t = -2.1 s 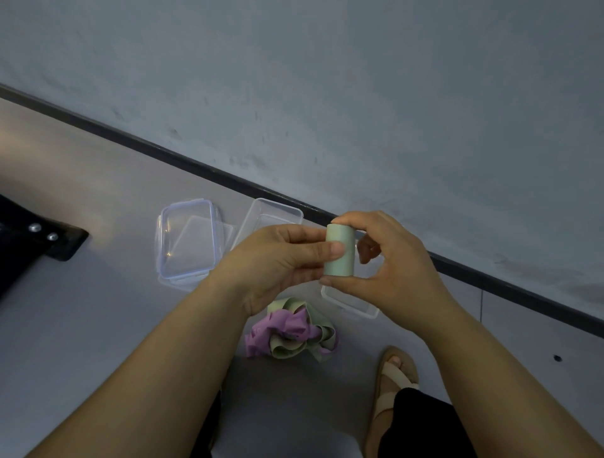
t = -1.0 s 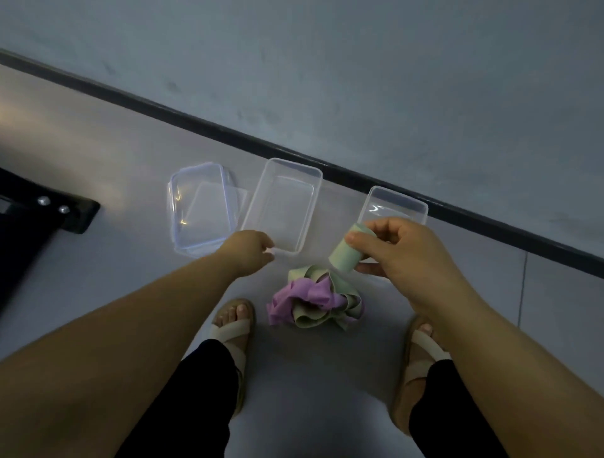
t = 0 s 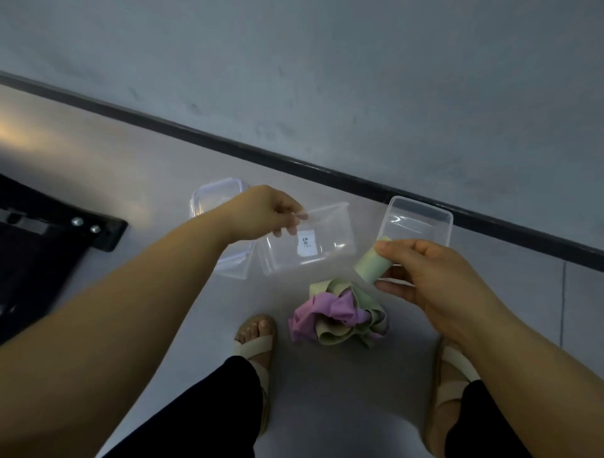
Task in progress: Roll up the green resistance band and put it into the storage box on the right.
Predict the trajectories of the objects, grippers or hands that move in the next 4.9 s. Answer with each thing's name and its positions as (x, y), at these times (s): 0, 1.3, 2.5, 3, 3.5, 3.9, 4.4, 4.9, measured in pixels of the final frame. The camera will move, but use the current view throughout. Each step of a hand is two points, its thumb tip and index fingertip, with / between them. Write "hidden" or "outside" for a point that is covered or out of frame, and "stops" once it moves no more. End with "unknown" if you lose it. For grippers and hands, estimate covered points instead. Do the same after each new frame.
rolled green resistance band: (373, 262) (410, 281) (484, 249) (447, 259) (404, 274) (368, 265) (361, 272) (361, 274)
large clear plastic box: (307, 238) (311, 217) stops
small clear plastic box: (413, 231) (413, 231) (432, 241) (390, 233) (383, 239) stops
left hand: (296, 217)/(308, 215) (298, 257)/(302, 252) (401, 225)/(403, 221) (369, 270)/(376, 266) (356, 286)/(359, 268) (352, 264)/(348, 264) stops
right hand: (374, 243)/(374, 248) (409, 267)/(407, 272) (494, 237)/(487, 236) (452, 250)/(451, 248) (405, 273)/(410, 264) (366, 264)/(372, 258) (361, 272)/(363, 266) (359, 269)/(361, 267)

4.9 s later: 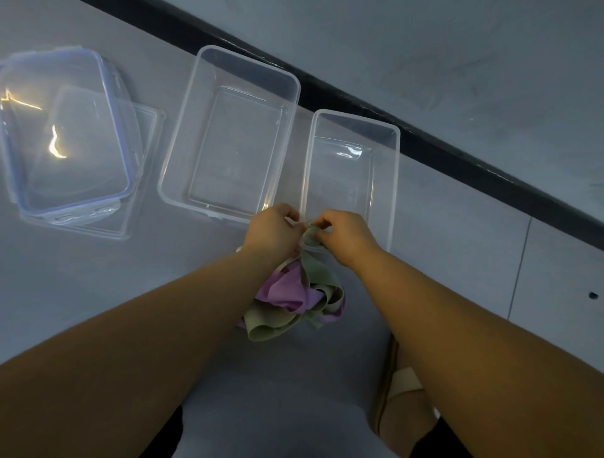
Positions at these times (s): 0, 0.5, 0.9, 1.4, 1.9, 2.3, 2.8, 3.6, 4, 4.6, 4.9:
green 30 LB resistance band: (319, 274) (319, 274) (319, 274) (319, 274) (290, 259) (277, 270) (311, 324) hidden hidden outside hidden
green resistance band: (274, 321) (274, 321) (274, 321) (274, 321) (274, 321) (268, 338) (305, 428) hidden hidden hidden outside
purple resistance bands: (288, 288) (288, 288) (288, 288) (288, 288) (288, 288) (248, 313) outside hidden hidden hidden hidden
left hand: (302, 222)/(299, 219) (302, 222)/(300, 219) (302, 221)/(300, 219) (274, 234)/(278, 235) (272, 264)/(258, 240) (249, 279)/(241, 280) (270, 331)/(275, 343) unknown
right hand: (312, 228)/(313, 223) (313, 226)/(317, 238) (309, 232)/(324, 219) (314, 227)/(317, 224) (319, 215)/(324, 216) (286, 300)/(290, 295) (358, 340)/(356, 340) unknown

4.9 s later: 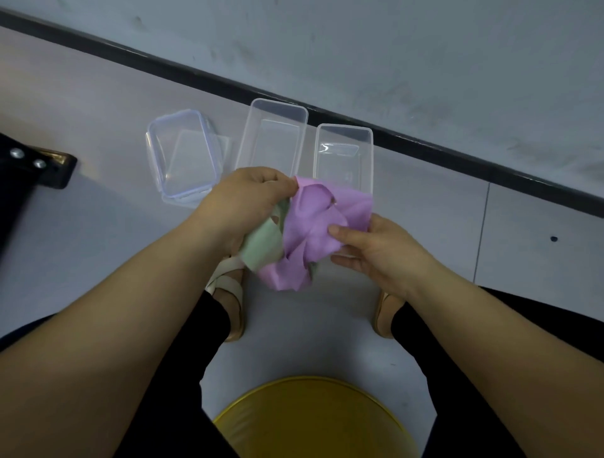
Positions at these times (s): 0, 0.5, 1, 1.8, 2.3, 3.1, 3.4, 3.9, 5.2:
green 30 LB resistance band: (262, 243) (293, 256) (302, 207) (283, 212) (316, 240) (307, 231) (304, 242) (307, 219) (284, 252)
green resistance band: (338, 270) (335, 264) (325, 262) (307, 258) hidden hidden hidden hidden hidden
purple resistance bands: (319, 225) (365, 231) (381, 235) (349, 260) (316, 279) (349, 282) (355, 282) (361, 272) (343, 274)
left hand: (293, 183)/(297, 197) (315, 238)/(302, 224) (300, 214)/(288, 219) (296, 162)/(295, 177) (324, 218)/(317, 227) (322, 250)/(311, 176) (316, 218)/(311, 219) (281, 194)/(280, 211) (298, 204)/(286, 213)
right hand: (325, 225)/(322, 213) (379, 192)/(355, 191) (378, 173)/(363, 201) (354, 264)/(344, 232) (324, 262)/(317, 241) (331, 212)/(315, 224) (331, 208)/(320, 229) (361, 205)/(358, 220) (321, 244)/(347, 251)

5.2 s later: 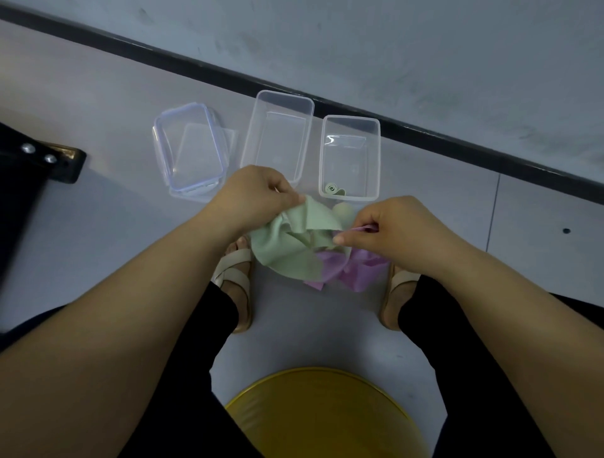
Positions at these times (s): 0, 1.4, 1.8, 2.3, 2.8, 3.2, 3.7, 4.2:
green 30 LB resistance band: (293, 241) (277, 219) (279, 218) (275, 209) (287, 220) (281, 246) (267, 217) (281, 207)
green resistance band: hidden (314, 277) (337, 208) (375, 195) (407, 187) (406, 194) (378, 216) (336, 253)
left hand: (305, 195)/(293, 204) (302, 159)/(301, 176) (269, 169)/(266, 182) (263, 164)/(260, 179) (303, 214)/(287, 218) (272, 209)/(265, 217) (296, 179)/(279, 201) (306, 147)/(300, 176)
right hand: (329, 235)/(354, 243) (310, 264)/(315, 212) (352, 188)/(342, 191) (402, 155)/(394, 160) (458, 130)/(458, 151) (402, 167)/(390, 175) (352, 176)/(353, 197) (325, 228)/(327, 200)

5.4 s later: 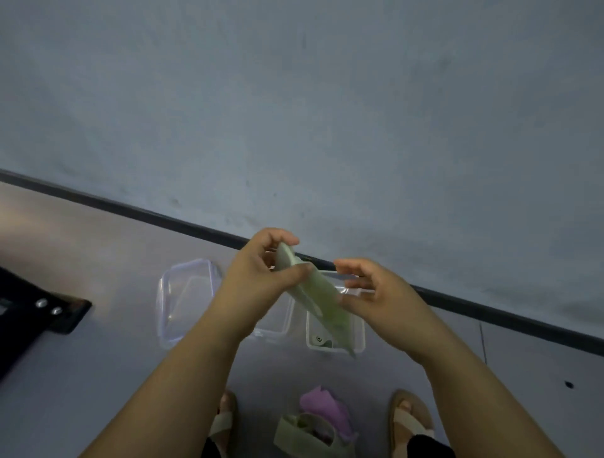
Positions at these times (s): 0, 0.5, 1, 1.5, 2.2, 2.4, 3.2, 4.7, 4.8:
green 30 LB resistance band: (316, 295) (317, 292) (326, 286) (315, 295) (329, 291) (331, 294) (330, 297) (330, 288) (328, 292)
left hand: (314, 267)/(301, 243) (321, 282)/(337, 249) (317, 261)/(321, 223) (317, 253)/(320, 254) (324, 251)/(329, 247) (322, 249)/(331, 243) (330, 257)/(332, 255) (323, 259)/(332, 246) (326, 261)/(332, 251)
right hand: (329, 287)/(328, 262) (328, 258)/(312, 254) (326, 263)/(320, 260) (326, 256)/(324, 248) (339, 249)/(334, 244) (342, 251)/(334, 243) (340, 252)/(330, 252) (338, 256)/(332, 248) (338, 256)/(332, 248)

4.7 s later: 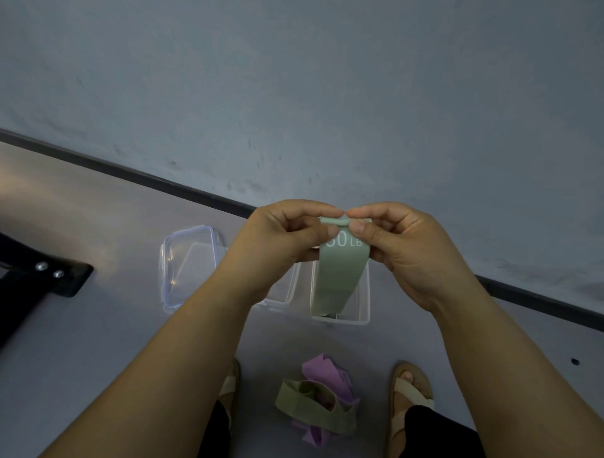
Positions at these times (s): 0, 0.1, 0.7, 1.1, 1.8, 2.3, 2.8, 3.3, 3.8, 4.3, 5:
green 30 LB resistance band: (341, 264) (338, 269) (332, 257) (344, 269) (339, 266) (342, 258) (338, 257) (342, 266) (340, 254) (335, 252) (333, 245)

